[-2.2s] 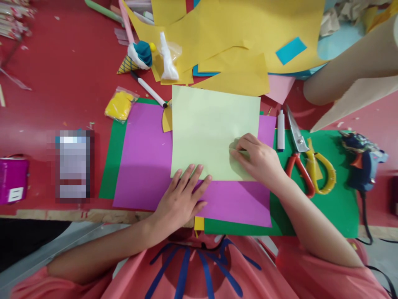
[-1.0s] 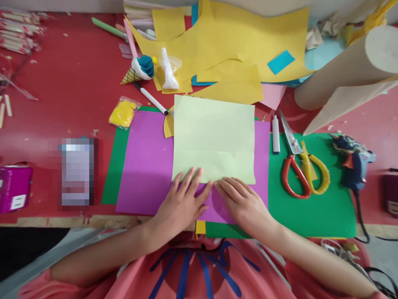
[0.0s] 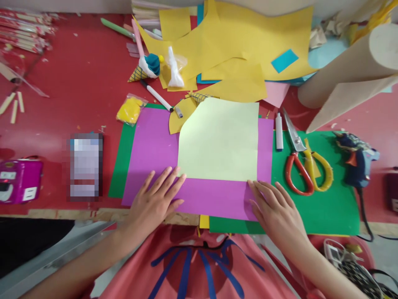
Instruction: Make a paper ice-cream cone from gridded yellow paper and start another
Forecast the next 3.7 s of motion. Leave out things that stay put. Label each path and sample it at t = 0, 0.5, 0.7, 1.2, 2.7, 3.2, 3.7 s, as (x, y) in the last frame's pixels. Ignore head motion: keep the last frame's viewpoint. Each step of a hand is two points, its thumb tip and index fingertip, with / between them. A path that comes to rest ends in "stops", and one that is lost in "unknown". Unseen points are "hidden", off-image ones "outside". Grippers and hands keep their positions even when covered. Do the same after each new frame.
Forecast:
pale green paper sheet: (219, 140) (219, 141) (219, 142) (241, 167) (236, 124) (233, 121) (227, 122)
left hand: (181, 196)/(186, 175) (176, 196)/(181, 175) (178, 199)/(185, 181) (179, 204)/(190, 190) (219, 144)/(217, 136) (198, 147)/(207, 138) (196, 141)/(200, 140)
right hand: (253, 200)/(249, 183) (261, 196)/(259, 175) (268, 180)/(264, 162) (267, 179)/(269, 186) (222, 169)/(209, 142) (216, 161)/(209, 141) (224, 151)/(225, 154)

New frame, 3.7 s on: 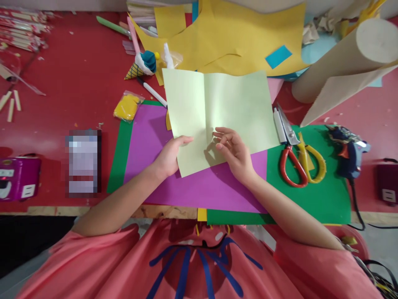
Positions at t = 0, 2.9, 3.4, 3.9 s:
pale green paper sheet: (223, 116) (181, 100) stops
scissors with red and yellow handles: (295, 146) hidden (247, 179) (246, 180)
left hand: (192, 135)/(197, 135) (166, 128)/(175, 123) stops

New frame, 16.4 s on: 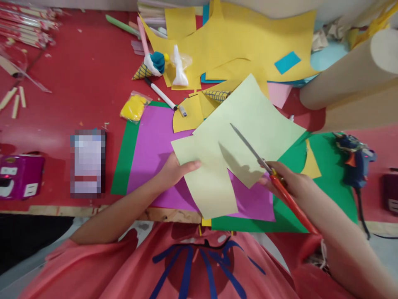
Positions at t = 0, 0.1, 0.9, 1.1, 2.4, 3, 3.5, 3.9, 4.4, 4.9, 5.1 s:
pale green paper sheet: (249, 133) (248, 132) (223, 179) stops
pale green paper strip: (206, 174) (206, 174) (201, 165) (201, 165) (211, 169) (209, 139) (232, 152) (242, 151) (244, 153) (245, 150) (244, 149)
scissors with red and yellow handles: (274, 174) (280, 171) (262, 171) (245, 171) (289, 131) stops
left hand: (202, 161)/(200, 154) (200, 159)/(200, 150) (197, 155)/(196, 145) (195, 154)/(195, 145) (206, 154)/(206, 153) (186, 129)/(189, 127) (198, 152)/(209, 152) (203, 155)/(207, 155) (204, 155)/(204, 155) (217, 180)/(228, 164) (218, 181)/(227, 161)
right hand: (261, 178)/(262, 172) (272, 176)/(275, 171) (262, 176)/(259, 161) (247, 176)/(242, 160) (269, 147)/(270, 149) (243, 144)/(238, 136) (258, 135)/(247, 136) (214, 185)/(217, 170) (222, 166)/(225, 173) (228, 160)/(230, 167) (229, 159)/(230, 166)

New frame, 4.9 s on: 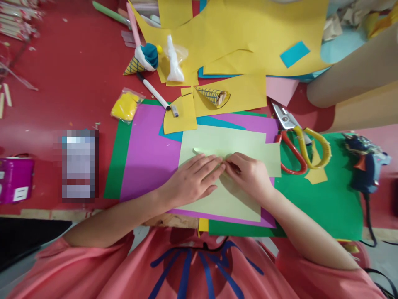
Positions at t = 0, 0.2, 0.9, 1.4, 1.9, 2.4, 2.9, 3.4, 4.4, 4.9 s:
left hand: (215, 184)/(226, 167) (215, 185)/(225, 164) (216, 184)/(221, 159) (216, 185)/(221, 159) (216, 185)/(221, 158) (217, 185)/(221, 158) (216, 185)/(222, 159) (211, 182)/(213, 159) stops
right hand: (227, 163)/(229, 170) (227, 162)/(229, 169) (226, 160)/(231, 167) (228, 162)/(221, 152) (228, 161)/(222, 152) (229, 162)/(222, 152) (229, 161)/(224, 149) (231, 161)/(225, 149) (228, 164)/(222, 152) (227, 165)/(222, 153)

